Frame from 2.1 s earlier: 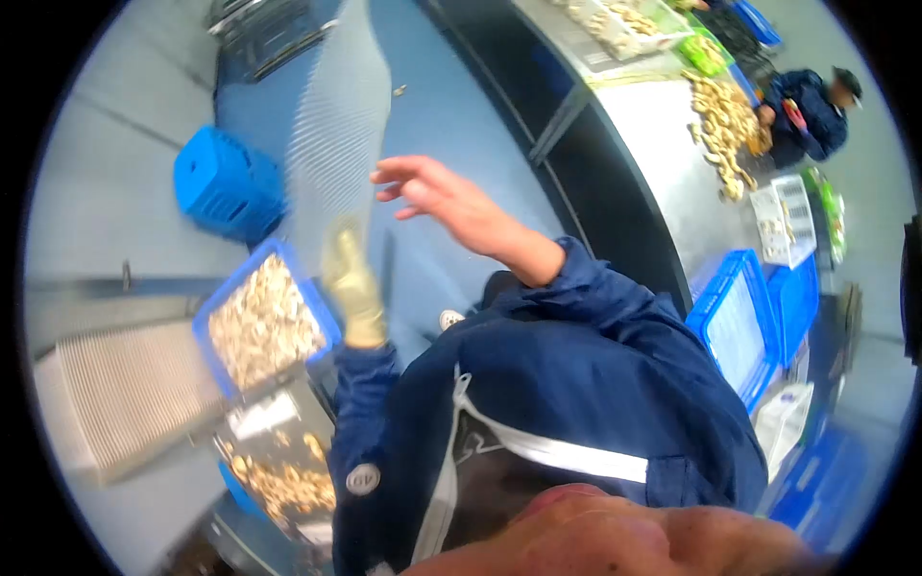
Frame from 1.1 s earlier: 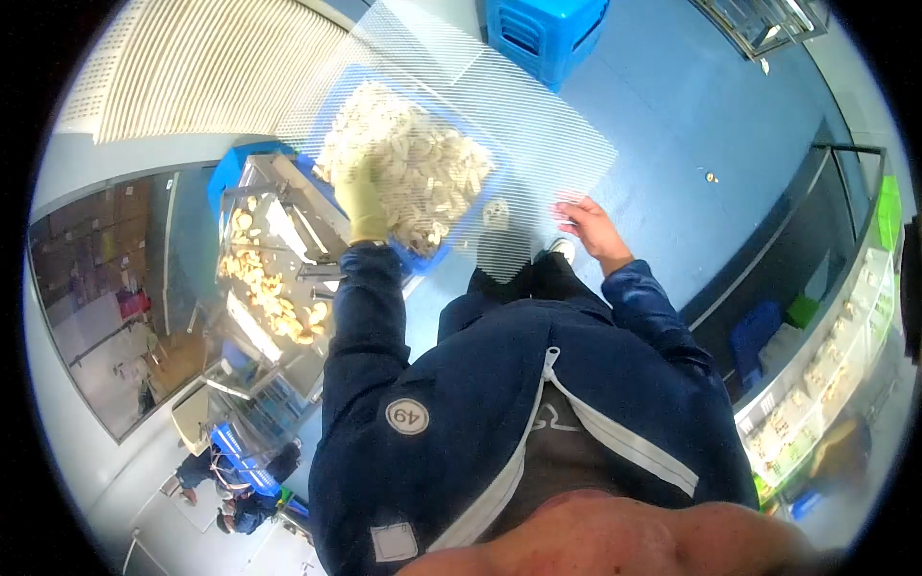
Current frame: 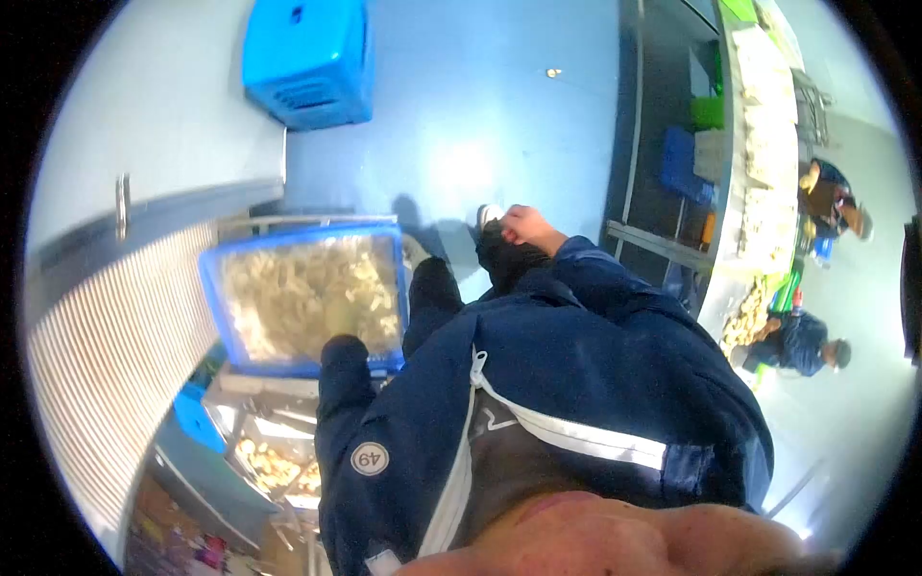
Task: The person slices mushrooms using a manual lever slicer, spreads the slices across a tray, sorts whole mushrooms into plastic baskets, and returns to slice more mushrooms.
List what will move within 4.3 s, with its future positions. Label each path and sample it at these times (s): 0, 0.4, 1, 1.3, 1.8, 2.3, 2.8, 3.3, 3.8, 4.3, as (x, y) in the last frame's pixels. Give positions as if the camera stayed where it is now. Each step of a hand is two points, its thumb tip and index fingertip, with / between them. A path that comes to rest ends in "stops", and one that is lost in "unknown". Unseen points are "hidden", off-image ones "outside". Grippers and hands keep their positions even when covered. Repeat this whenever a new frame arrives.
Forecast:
translucent white mesh sheet: (305, 295) (320, 259) hidden hidden hidden hidden hidden hidden hidden hidden
pale whole mushroom: hidden hidden (748, 91) (748, 91) (747, 90) (794, 109) (800, 117) hidden hidden hidden
left hand: (360, 301)/(344, 286) (380, 186)/(365, 188) (580, 48)/(568, 41) (583, 8)/(573, 4) (605, 17)/(592, 13) (676, 30)/(670, 26) (643, 17)/(634, 12) (658, 24)/(648, 20) (636, 30)/(627, 28) (583, 41)/(570, 32)
right hand: (502, 219)/(502, 225) (602, 228)/(599, 227) (658, 133)/(655, 134) (727, 92)/(728, 97) (751, 92)/(743, 89) (797, 115)/(790, 102) (802, 121)/(798, 112) (802, 147)/(793, 144) (724, 53)/(718, 51) (604, 66)/(603, 69)

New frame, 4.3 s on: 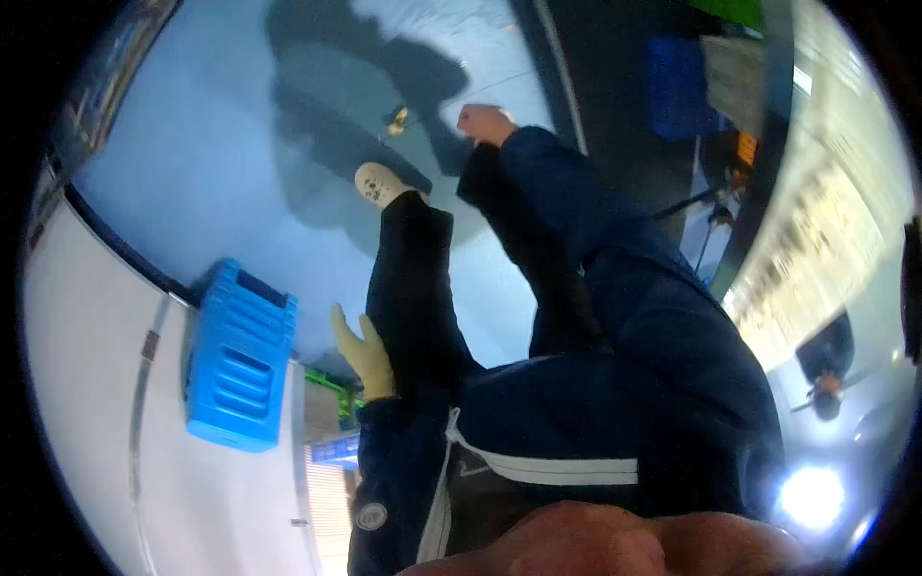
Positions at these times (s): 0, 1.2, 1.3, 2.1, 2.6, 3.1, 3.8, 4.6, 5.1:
whole mushroom with brownish stem: (398, 121) (862, 410) (876, 350) hidden hidden hidden hidden hidden hidden
white basket of small mushrooms: (836, 247) (836, 247) (836, 247) (826, 231) (827, 213) stops
white basket of large mushrooms: (796, 320) (796, 320) (796, 320) (796, 320) (789, 328) (786, 326) (798, 323) (789, 358) (782, 381)
green plastic basket: hidden hidden hidden (848, 260) (848, 260) (848, 260) (848, 260) (837, 328) (823, 377)
left hand: (364, 318)/(339, 307) (426, 305)/(423, 279) (418, 281)/(412, 252) (475, 260)/(458, 221) (470, 304)/(459, 271) (644, 404)/(660, 386) (801, 330)/(818, 315) unknown
right hand: (456, 124)/(461, 119) (852, 422)/(851, 404) (862, 363)/(859, 339) (783, 326)/(781, 328) (764, 365)/(777, 359) (750, 363)/(751, 359) (833, 301)/(828, 294) unknown

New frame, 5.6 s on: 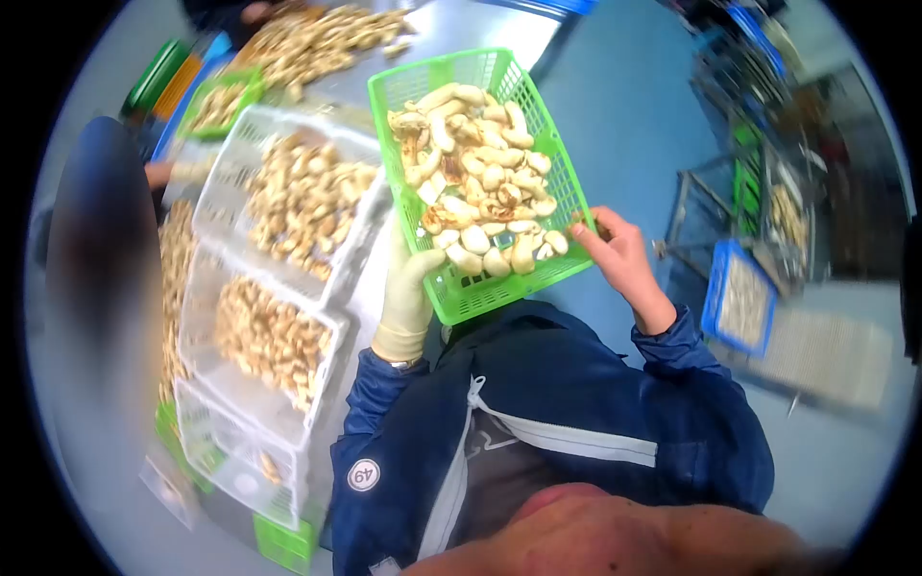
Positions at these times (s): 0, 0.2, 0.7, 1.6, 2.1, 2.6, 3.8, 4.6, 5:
green plastic basket: (478, 180) (609, 233) (716, 277) (802, 179) (820, 198) (806, 130) (175, 120) (148, 189) (148, 189)
left hand: (442, 251)/(434, 192) (583, 289)/(587, 222) (707, 265)/(704, 269) (805, 178)/(806, 163) (807, 189)/(821, 187) (805, 133)/(806, 118) (166, 160)/(163, 157) (133, 221)/(129, 234) (191, 161)/(176, 163)
right hand: (580, 227)/(579, 224) (659, 293)/(649, 275) (736, 343)/(728, 312) (742, 283)/(737, 282) (739, 283)/(734, 283) (731, 287)/(727, 287) (408, 97)/(404, 101) (399, 121)/(403, 128) (355, 76)/(351, 79)

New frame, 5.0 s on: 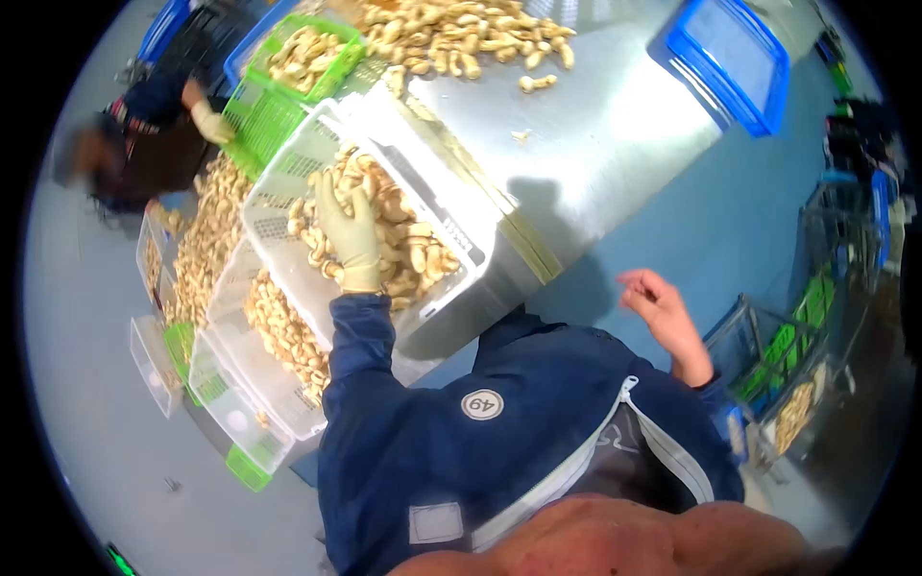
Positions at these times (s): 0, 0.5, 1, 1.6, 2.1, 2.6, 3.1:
left hand: (354, 190)/(327, 175) (650, 276)/(654, 249) (653, 282)/(651, 278) (803, 417)/(805, 420) (774, 453)/(772, 453) (789, 460)/(782, 457) (777, 452)/(776, 451)
right hand: (626, 298)/(619, 284) (758, 528)/(762, 517) (754, 485)/(754, 476) (777, 457)/(776, 454) (769, 460)/(766, 457) (779, 463)/(774, 459) (784, 457)/(781, 452)

